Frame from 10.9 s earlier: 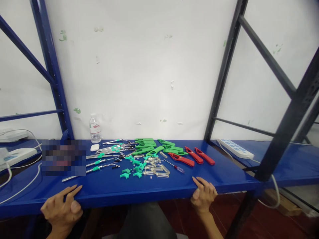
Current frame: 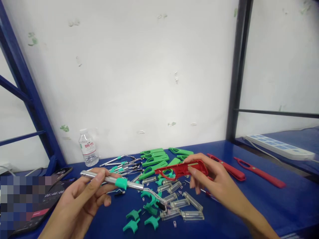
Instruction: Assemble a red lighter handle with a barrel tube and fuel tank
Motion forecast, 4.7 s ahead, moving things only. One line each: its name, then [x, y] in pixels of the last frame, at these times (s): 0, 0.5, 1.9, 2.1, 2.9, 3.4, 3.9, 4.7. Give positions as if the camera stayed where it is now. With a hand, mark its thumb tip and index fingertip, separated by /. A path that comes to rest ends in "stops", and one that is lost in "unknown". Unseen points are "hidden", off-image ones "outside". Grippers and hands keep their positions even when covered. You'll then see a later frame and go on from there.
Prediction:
red lighter handle shell: [182, 170] [178, 171] [180, 169] [180, 168] [177, 167] stops
metal barrel tube with teal collar and wires: [122, 183] [123, 187] [130, 175] [131, 174] [129, 171] [126, 170] [128, 169] [129, 168]
left hand: [107, 175]/[106, 175] [113, 176]/[112, 177] [120, 178]/[109, 171] [122, 175]/[113, 171] [120, 172]/[116, 169] [116, 172]/[113, 168] [118, 170]/[115, 167] [123, 169]/[117, 167]
right hand: [187, 166]/[182, 161] [190, 166]/[186, 162] [191, 161]/[190, 162] [192, 160]/[191, 161] [190, 159]/[192, 162] stops

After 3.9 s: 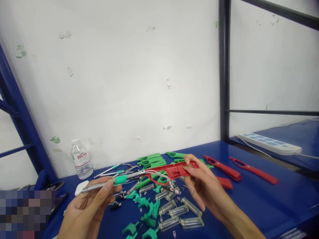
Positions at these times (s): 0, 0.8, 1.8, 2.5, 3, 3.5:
red lighter handle shell: [172, 172] [173, 172] [165, 174] [164, 175] [164, 175] [168, 172]
right hand: [184, 162]/[187, 165] [184, 163]/[188, 165] [177, 167]/[180, 170] [175, 168]/[177, 170] [175, 169]/[178, 171] [179, 165]/[182, 168]

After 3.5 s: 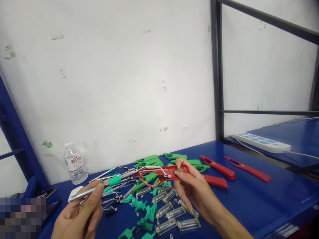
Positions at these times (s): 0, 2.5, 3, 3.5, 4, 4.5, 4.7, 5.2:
metal barrel tube with teal collar and wires: [116, 180] [112, 185] [112, 185] [112, 184] [118, 184] stops
right hand: [175, 167]/[178, 169] [173, 170]/[178, 174] [172, 171]/[176, 175] [171, 172]/[175, 176] [171, 171]/[174, 171] [171, 171]/[173, 168] [171, 171]/[175, 169] [173, 170]/[176, 168]

